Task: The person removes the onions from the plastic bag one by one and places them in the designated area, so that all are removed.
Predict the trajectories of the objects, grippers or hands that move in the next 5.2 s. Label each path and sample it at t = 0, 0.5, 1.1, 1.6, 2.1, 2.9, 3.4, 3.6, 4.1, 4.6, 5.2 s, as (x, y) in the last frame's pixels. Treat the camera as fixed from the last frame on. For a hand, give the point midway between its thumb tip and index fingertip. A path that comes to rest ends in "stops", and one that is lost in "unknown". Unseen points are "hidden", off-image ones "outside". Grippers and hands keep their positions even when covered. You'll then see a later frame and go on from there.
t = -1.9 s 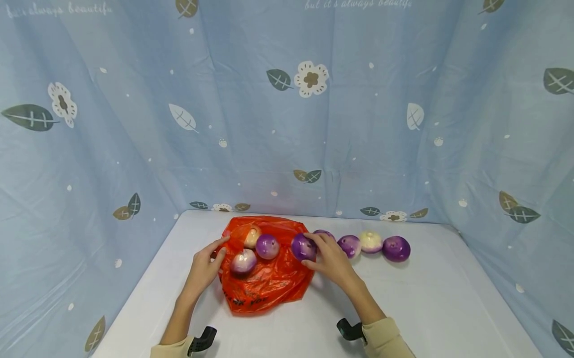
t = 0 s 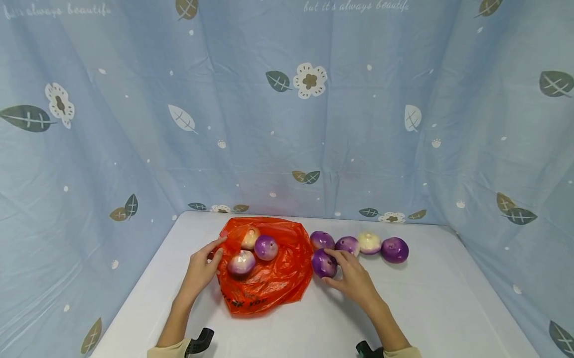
right hand: (323, 268) (324, 273) (324, 271) (326, 272) (327, 272) (328, 269) (324, 264) (320, 262) (305, 262) (290, 265) (284, 269)

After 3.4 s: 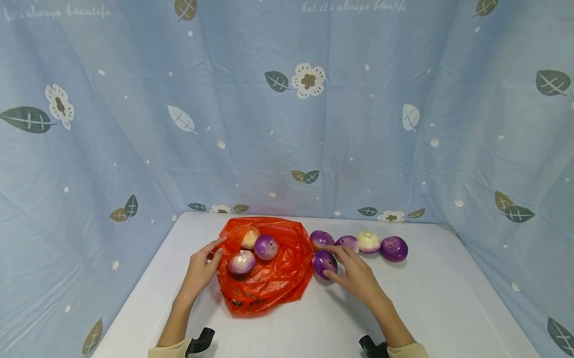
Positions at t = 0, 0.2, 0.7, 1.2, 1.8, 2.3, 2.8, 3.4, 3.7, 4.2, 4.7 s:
right hand: (324, 263) (320, 261) (305, 261) (290, 264) (283, 268) (279, 267) (274, 262) (265, 251) stops

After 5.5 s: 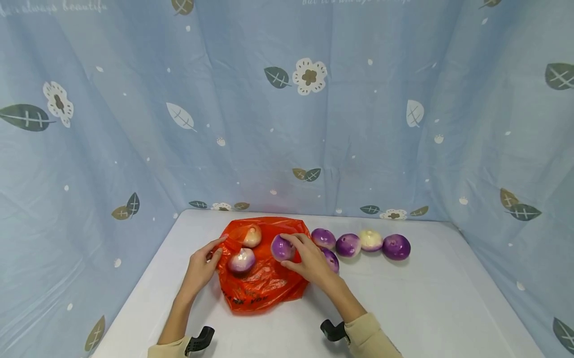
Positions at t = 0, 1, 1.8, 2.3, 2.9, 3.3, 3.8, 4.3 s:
light purple onion: (283, 248) (319, 250) (350, 258) (352, 267) stops
right hand: (279, 251) (317, 256) (349, 264) (351, 272) (350, 271) (352, 272) (346, 263) (324, 256)

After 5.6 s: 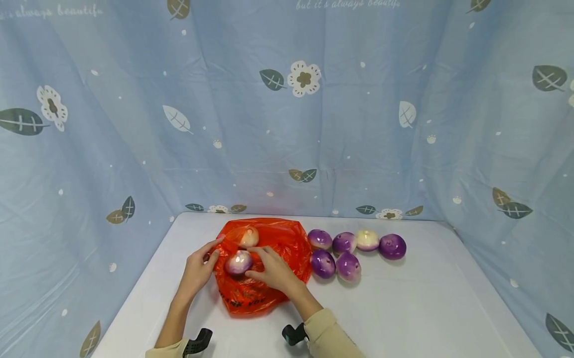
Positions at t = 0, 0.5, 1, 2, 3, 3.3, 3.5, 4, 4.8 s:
white and pink onion: (239, 263) (239, 263) (240, 263) (250, 265) (303, 259) (317, 259) (329, 258) (362, 259) (377, 266)
right hand: (244, 263) (236, 263) (236, 264) (250, 267) (304, 264) (320, 265) (333, 264) (367, 264) (382, 271)

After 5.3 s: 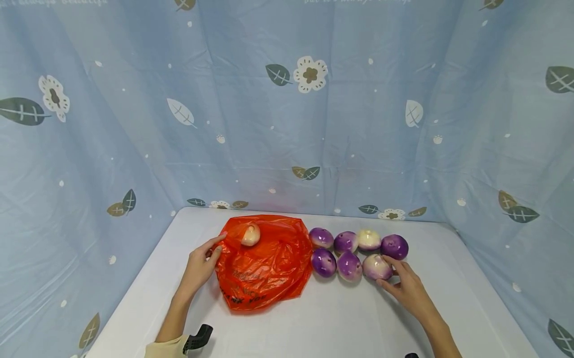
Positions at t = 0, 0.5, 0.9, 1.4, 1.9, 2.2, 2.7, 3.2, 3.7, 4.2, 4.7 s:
right hand: (382, 272) (382, 271) (385, 270) (375, 256) (342, 247) (319, 251) (289, 260) (269, 261) (260, 251) (255, 247) (246, 243)

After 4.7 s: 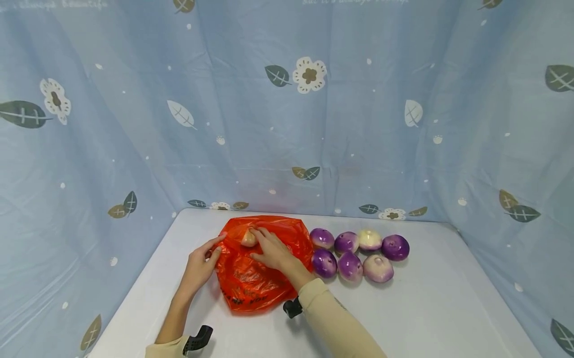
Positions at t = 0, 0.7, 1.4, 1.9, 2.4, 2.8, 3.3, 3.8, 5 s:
cream white onion: (249, 236) (249, 238) (248, 244) (250, 247) (253, 251) (257, 254) (272, 255) (296, 259) (389, 257)
right hand: (246, 244) (247, 245) (246, 248) (246, 251) (250, 255) (254, 257) (269, 261) (295, 264) (393, 264)

